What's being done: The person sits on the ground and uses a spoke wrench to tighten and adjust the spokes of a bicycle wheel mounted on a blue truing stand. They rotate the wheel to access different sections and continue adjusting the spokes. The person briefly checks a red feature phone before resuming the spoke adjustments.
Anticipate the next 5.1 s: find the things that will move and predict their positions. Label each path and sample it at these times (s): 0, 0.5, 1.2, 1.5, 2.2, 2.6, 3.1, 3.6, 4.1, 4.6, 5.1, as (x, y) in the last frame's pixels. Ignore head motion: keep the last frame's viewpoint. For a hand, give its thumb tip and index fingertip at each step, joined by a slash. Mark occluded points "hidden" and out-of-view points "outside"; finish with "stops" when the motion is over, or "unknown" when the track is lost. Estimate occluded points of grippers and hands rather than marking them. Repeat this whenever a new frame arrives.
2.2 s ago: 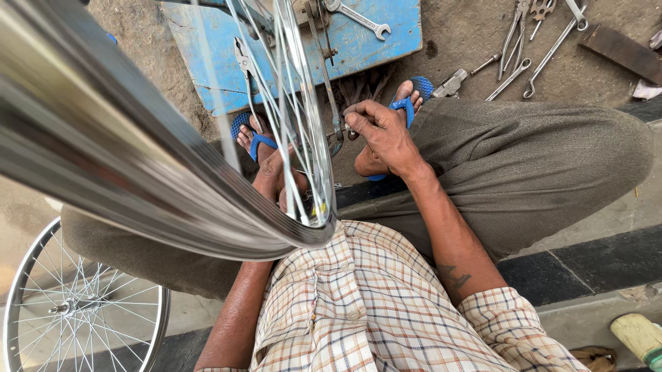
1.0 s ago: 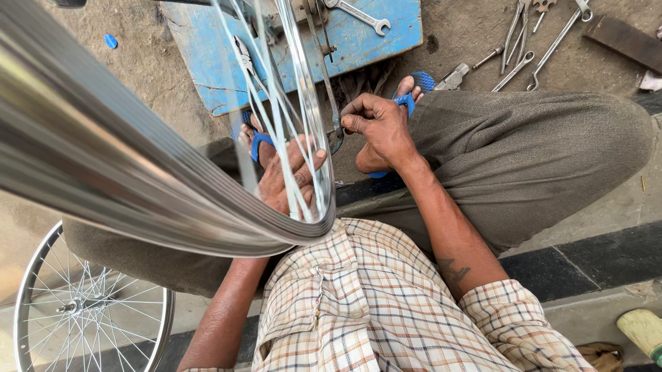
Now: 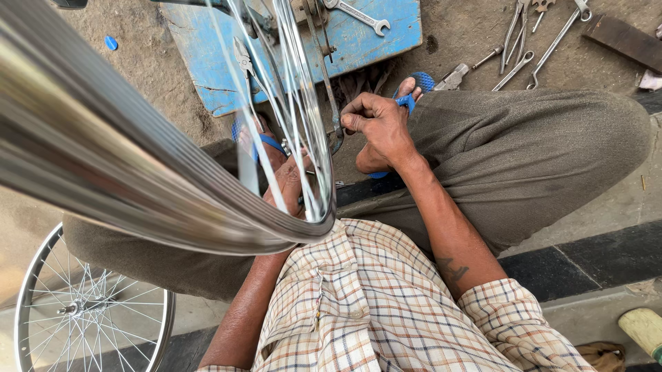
silver spoked bicycle wheel with yellow sticker: (202, 122) (204, 126) (205, 124) (203, 124) (205, 127) (206, 125) (207, 124) (210, 131) (209, 126) (208, 120) (213, 105)
left hand: (320, 190)/(310, 156) (318, 183)/(307, 158) (318, 185)/(309, 156) (317, 184)/(309, 159) (320, 187)/(312, 159) (319, 187)/(311, 159) (318, 190)/(312, 159) (323, 219)/(314, 186) (330, 222)/(312, 191) (329, 215)/(321, 184) (323, 214)/(317, 190)
right hand: (344, 119)/(345, 115) (342, 112)/(346, 117) (343, 111)/(346, 115) (344, 128)/(343, 113) (347, 130)/(345, 111) (350, 130)/(347, 110) stops

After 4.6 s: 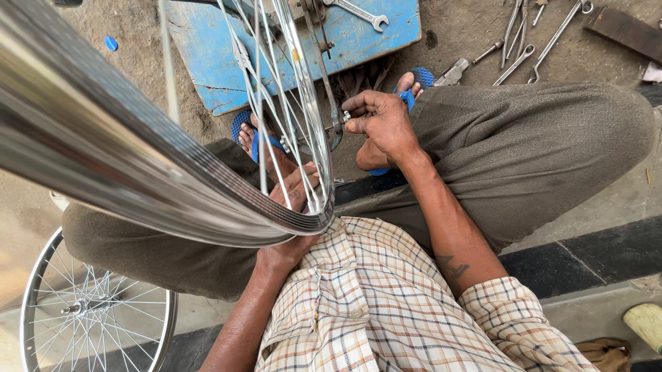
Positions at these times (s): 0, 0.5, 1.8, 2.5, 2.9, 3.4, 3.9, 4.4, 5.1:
silver spoked bicycle wheel with yellow sticker: (202, 114) (207, 101) (393, 15) outside outside outside outside outside (361, 5)
ring-shaped metal spoke wrench: hidden hidden (323, 121) (297, 113) (312, 125) (310, 135) (316, 136) (322, 137) (311, 128)
left hand: (325, 210)/(316, 178) (318, 210)/(312, 186) (298, 66)/(281, 33) (305, 71)/(290, 33) (304, 76)/(286, 32) (325, 106)/(320, 98) (336, 100)/(318, 97) (312, 74)/(287, 31) (291, 87)/(298, 58)
right hand: (348, 125)/(345, 106) (348, 125)/(345, 105) (331, 128)/(327, 102) (305, 114)/(304, 92) (318, 127)/(315, 104) (314, 132)/(314, 109) (324, 116)/(315, 121) (321, 140)/(317, 121) (315, 124)/(314, 105)

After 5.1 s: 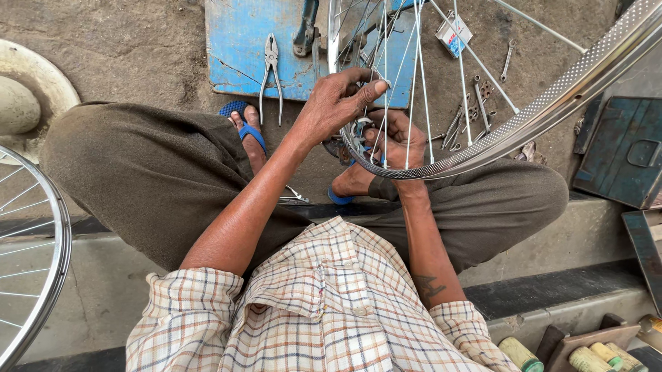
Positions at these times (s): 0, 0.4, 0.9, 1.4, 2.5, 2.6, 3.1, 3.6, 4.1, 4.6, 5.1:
silver spoked bicycle wheel with yellow sticker: (455, 67) (455, 63) (457, 33) outside outside outside outside outside outside (451, 39) (393, 89)
ring-shaped metal spoke wrench: (361, 131) (363, 135) (360, 137) hidden hidden hidden hidden hidden hidden (420, 118) (421, 117)
left hand: (381, 92)/(370, 79) (366, 122)/(365, 120) (369, 124)/(361, 106) (377, 137)/(370, 127) (357, 121)/(341, 124) (354, 119)/(339, 120) (352, 116)/(333, 119) (364, 89)/(348, 81) (380, 118)/(356, 83) (371, 105)/(347, 66) (352, 104)/(338, 66)
right hand: (368, 129)/(372, 115) (363, 140)/(369, 126) (369, 133)/(369, 121) (395, 138)/(369, 135) (362, 134)/(362, 124) (360, 131)/(363, 120) (362, 123)/(358, 110) (350, 121)/(347, 111) (371, 107)/(369, 97) (428, 117)/(431, 106) (437, 116)/(436, 110)

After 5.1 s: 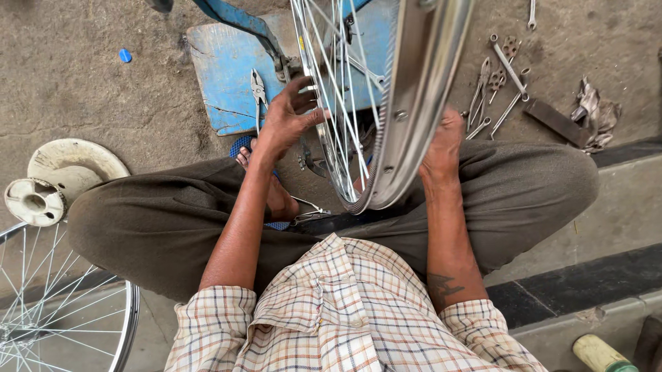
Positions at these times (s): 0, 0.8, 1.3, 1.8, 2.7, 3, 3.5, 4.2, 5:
silver spoked bicycle wheel with yellow sticker: (372, 83) (223, 109) (246, 106) (208, 125) (211, 126) (251, 119) (224, 127) (195, 126) (197, 124)
left hand: (329, 115)/(311, 77) (278, 62)/(262, 43) (346, 124)/(294, 79) (270, 125)/(262, 112) (276, 136)/(264, 119) (280, 122)/(275, 93) (323, 176)/(329, 159) (313, 197)/(314, 168) (309, 191)/(317, 169)

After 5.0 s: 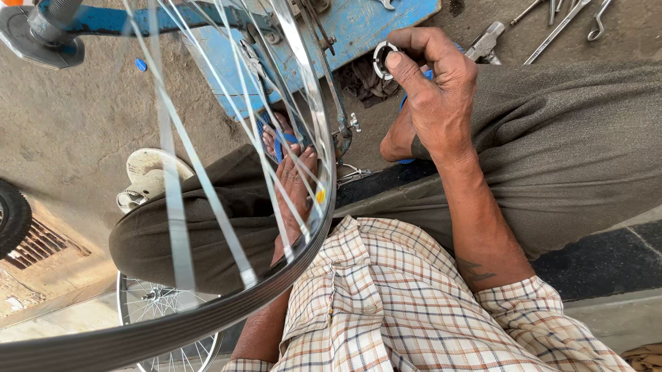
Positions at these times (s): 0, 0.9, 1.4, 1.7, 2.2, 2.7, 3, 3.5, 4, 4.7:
silver spoked bicycle wheel with yellow sticker: (176, 155) (177, 168) (175, 165) (174, 167) (178, 163) (242, 113) (345, 53) (400, 16) outside outside
ring-shaped metal spoke wrench: (387, 60) (379, 65) (379, 63) (374, 62) (374, 62) (322, 107) (303, 128) (295, 134) (298, 135) (306, 132)
left hand: (319, 175)/(314, 154) (316, 228)/(310, 215) (325, 238)/(315, 221) (324, 195)/(316, 175) (326, 190)/(318, 169) (294, 155)/(291, 129) (293, 86)/(279, 49) (306, 84)/(288, 39) (304, 83)/(288, 38) (312, 77)/(293, 34)
right hand: (390, 56)/(392, 39) (384, 62)/(385, 45) (381, 59)/(383, 45) (377, 58)/(379, 44) (378, 57)/(378, 41) (332, 109)/(324, 87) (318, 134)/(314, 96) (302, 132)/(294, 116) (302, 133)/(293, 119) (303, 130)/(308, 115)

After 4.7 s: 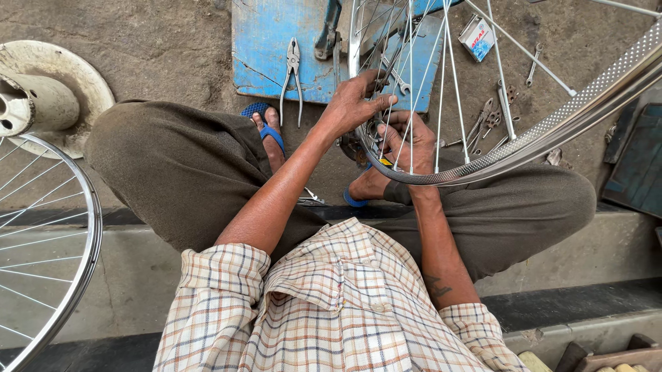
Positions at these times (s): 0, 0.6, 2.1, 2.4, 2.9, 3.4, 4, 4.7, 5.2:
ring-shaped metal spoke wrench: (376, 129) (378, 127) (377, 135) (373, 138) (376, 137) (395, 130) (382, 134) (376, 137) (379, 142)
left hand: (394, 103)/(379, 75) (394, 102)/(378, 73) (386, 116)/(379, 113) (383, 123)/(382, 114) (384, 123)/(383, 114) (392, 114)/(388, 112) (390, 115)/(390, 104) (387, 128)/(389, 115) (384, 132)/(386, 115)
right hand: (380, 126)/(386, 121) (382, 132)/(388, 113) (380, 133)/(386, 120) (383, 131)/(388, 119) (383, 131)/(386, 122) (409, 126)/(404, 118) (391, 132)/(389, 121) (384, 136)/(386, 120) (393, 138)/(393, 127)

